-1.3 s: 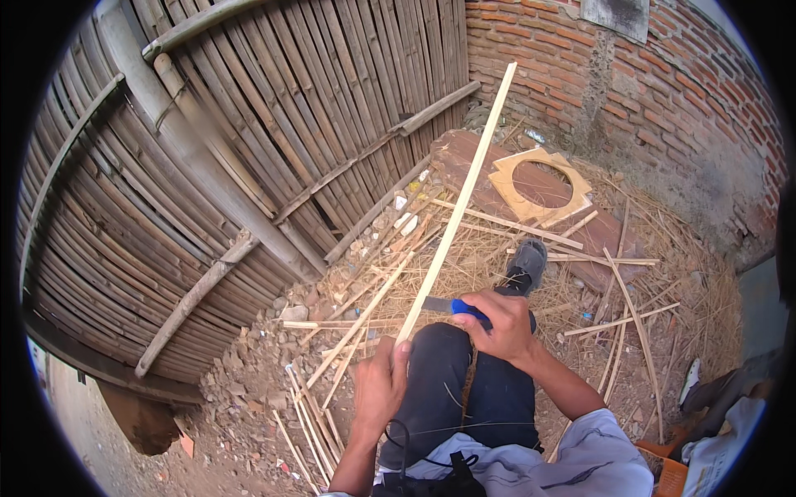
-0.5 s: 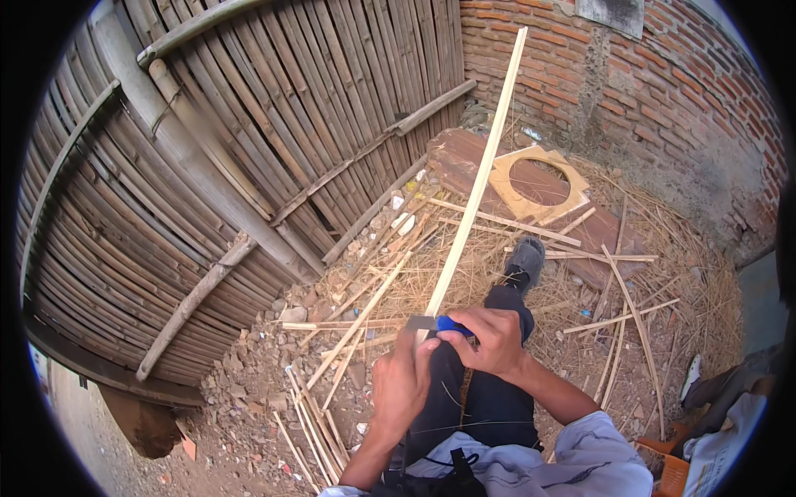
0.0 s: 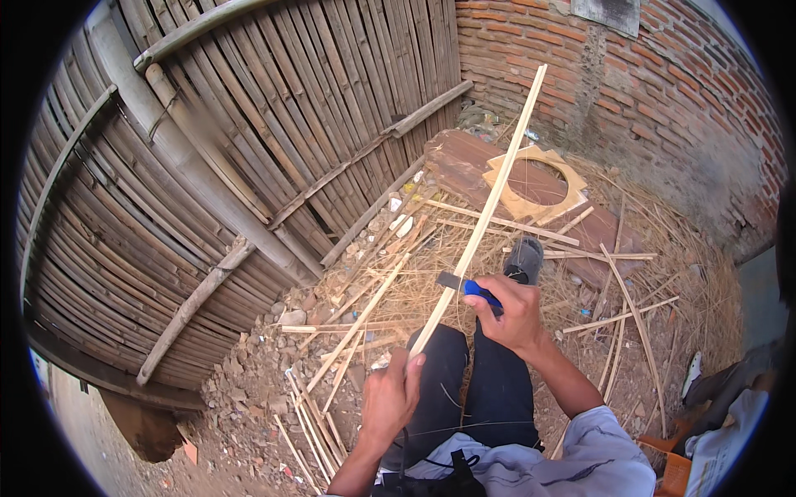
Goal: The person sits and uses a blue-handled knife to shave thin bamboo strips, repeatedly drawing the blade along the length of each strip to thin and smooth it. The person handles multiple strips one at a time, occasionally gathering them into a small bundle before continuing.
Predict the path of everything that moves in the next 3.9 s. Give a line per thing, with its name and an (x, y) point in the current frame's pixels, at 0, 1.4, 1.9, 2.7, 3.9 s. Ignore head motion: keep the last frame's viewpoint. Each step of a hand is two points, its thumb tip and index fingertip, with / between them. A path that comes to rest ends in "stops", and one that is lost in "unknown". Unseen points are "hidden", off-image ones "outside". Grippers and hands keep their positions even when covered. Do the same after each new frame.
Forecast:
blue-handled knife: (470, 287) (428, 333) (441, 319) (500, 236) (445, 333)
long pale bamboo strip: (485, 217) (451, 203) (468, 214) (337, 278) (490, 209)
left hand: (418, 359)/(407, 367) (409, 356)/(416, 372) (413, 360)/(411, 369) (328, 389)/(333, 401) (423, 360)/(410, 365)
right hand: (469, 293)/(479, 279) (424, 343)/(435, 326) (445, 315)/(456, 301) (497, 243)/(505, 233) (446, 333)/(458, 318)

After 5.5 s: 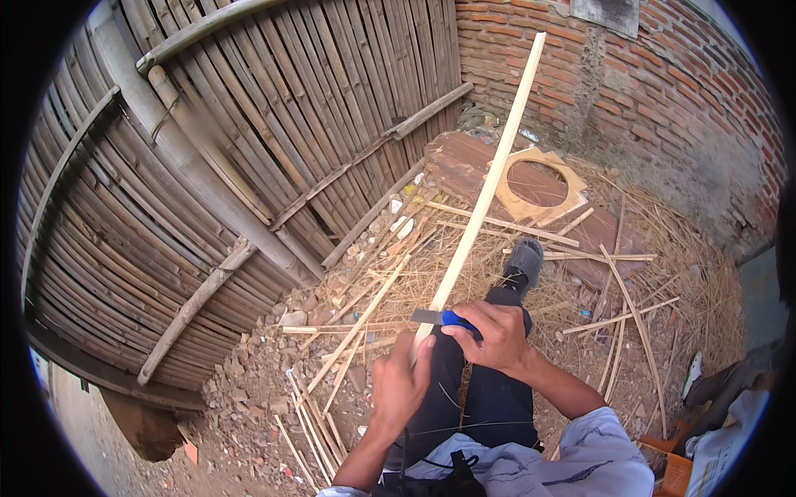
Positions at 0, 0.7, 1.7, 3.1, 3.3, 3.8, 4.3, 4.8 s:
blue-handled knife: (449, 319) (554, 182) (445, 319) (485, 277) (479, 288) (451, 312) (491, 233) (473, 263)
long pale bamboo strip: (485, 199) (391, 287) (482, 201) (486, 243) (469, 256) (468, 233) (444, 290) (386, 257)
left hand: (429, 340)/(417, 345) (360, 394)/(357, 401) (429, 341)/(415, 345) (419, 352)/(397, 340) (428, 333)/(415, 325) (431, 328)/(433, 334) (385, 394)/(389, 404) (357, 364)/(363, 382)
right hand: (444, 328)/(455, 312) (545, 188)/(550, 185) (441, 330)/(453, 312) (454, 283)/(451, 286) (453, 289)/(452, 288) (446, 321)/(458, 304) (496, 234)/(502, 226) (469, 270)/(479, 258)

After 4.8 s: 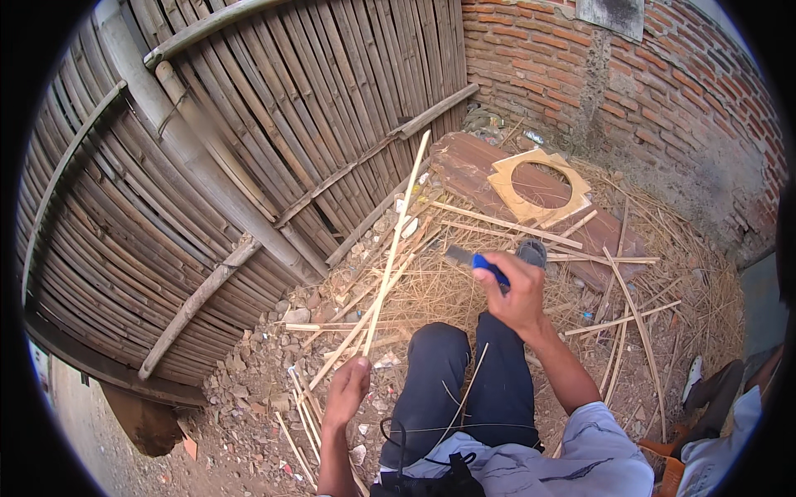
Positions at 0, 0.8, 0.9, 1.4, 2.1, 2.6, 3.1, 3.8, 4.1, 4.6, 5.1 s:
blue-handled knife: (479, 262) (518, 215) (549, 193) (481, 260) (517, 228) (513, 235) (452, 306) (566, 192) (464, 279) (502, 242) (509, 260)
long pale bamboo strip: (392, 255) (473, 281) (460, 299) (440, 239) (474, 277) (385, 261) (472, 228) (350, 316) (426, 235) (474, 268) (393, 255)
left hand: (361, 361)/(366, 380) (412, 379)/(405, 384) (386, 384)/(381, 389) (399, 324)/(394, 335) (413, 366)/(405, 375) (361, 349)/(364, 361) (430, 324)/(433, 342) (328, 377)/(330, 396) (383, 329)/(390, 356) (418, 361)/(418, 375) (365, 357)/(363, 362)
right hand: (475, 268)/(484, 258) (514, 220)/(520, 216) (547, 193)/(550, 191) (477, 264)/(486, 252) (512, 232)/(519, 227) (507, 242)/(513, 234) (448, 315)/(457, 302) (558, 197)/(562, 194) (463, 284)/(472, 271) (497, 247)/(504, 241) (503, 264)/(503, 253)

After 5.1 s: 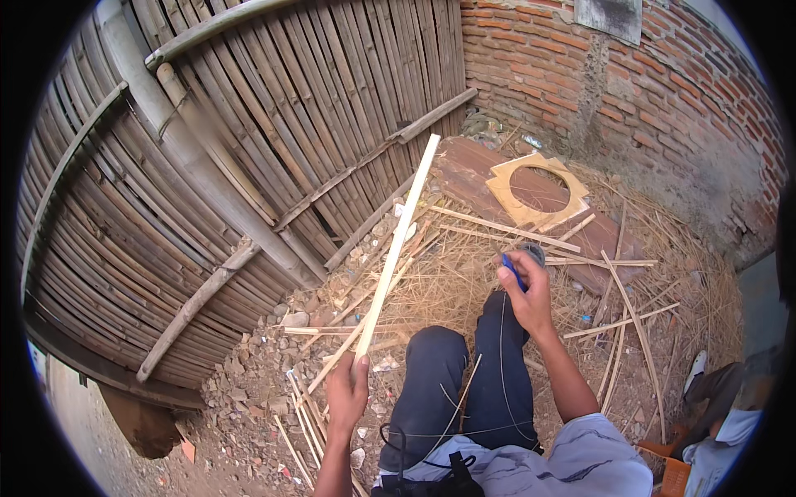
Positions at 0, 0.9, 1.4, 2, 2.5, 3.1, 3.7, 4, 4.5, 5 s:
blue-handled knife: (507, 263) (545, 263) (579, 215) (579, 221) (584, 208) (482, 333) (476, 334) (590, 227) (481, 330) (472, 327)
long pale bamboo strip: (392, 258) (530, 249) (523, 242) (529, 260) (544, 236) (518, 183) (524, 195) (528, 249) (529, 204) (518, 215)
left hand: (364, 360)/(362, 366) (436, 365)/(422, 338) (387, 364)/(382, 356) (398, 363)/(415, 368) (455, 357)/(438, 352) (495, 350)/(468, 339) (480, 342)/(468, 347) (451, 375)/(445, 374) (472, 339)/(473, 335) (461, 339)/(462, 344)
right hand: (501, 267)/(502, 256) (514, 275)/(513, 268) (556, 217)/(550, 211) (561, 219)/(551, 207) (560, 205)/(553, 195) (476, 344)/(485, 323) (478, 339)/(487, 323) (576, 235)/(577, 236) (476, 338)/(486, 322) (469, 335)/(479, 320)

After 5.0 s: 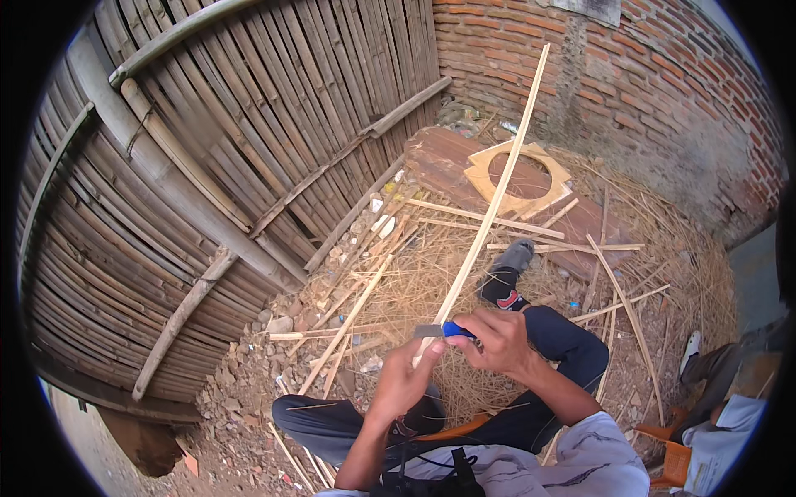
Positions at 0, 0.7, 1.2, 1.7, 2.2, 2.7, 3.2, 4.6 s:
blue-handled knife: (450, 329) (455, 327) (441, 328) (476, 285) (448, 327) (531, 240) (444, 329) (530, 226)
long pale bamboo strip: (493, 209) (484, 198) (483, 210) (448, 218) (485, 200) (442, 248) (478, 205) (486, 229)
left hand: (439, 343)/(442, 347) (423, 351)/(429, 359) (423, 345)/(425, 347) (402, 355)/(397, 364) (430, 344)/(421, 344) (396, 371)/(384, 379) (429, 349)/(417, 351) (421, 377)/(411, 384)
right hand: (448, 339)/(457, 322) (447, 336)/(457, 322) (439, 336)/(451, 321) (473, 289)/(482, 280) (441, 335)/(452, 319) (524, 244)/(528, 241) (437, 339)/(447, 324) (523, 237)/(523, 238)

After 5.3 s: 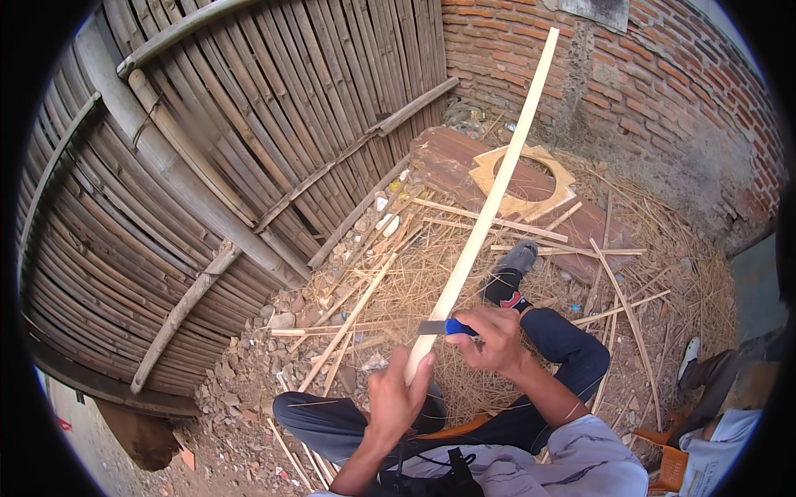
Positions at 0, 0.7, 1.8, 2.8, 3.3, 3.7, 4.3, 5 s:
blue-handled knife: (453, 327) (501, 272) (518, 306) (531, 401) hidden hidden hidden hidden
long pale bamboo strip: (493, 205) (437, 224) (297, 355) hidden hidden hidden hidden hidden
left hand: (430, 357)/(415, 361) (392, 353)/(385, 360) (324, 464)/(314, 467) (352, 447)/(339, 448) (367, 452)/(352, 453) (354, 453)/(339, 456) (345, 452)/(327, 456) (348, 451)/(330, 456)
right hand: (443, 337)/(455, 321) (489, 277)/(495, 266) (514, 316)/(515, 305) (523, 399)/(529, 400) (526, 370)/(535, 372) (537, 370)/(544, 370) (530, 393)/(537, 394) (521, 400)/(529, 398)

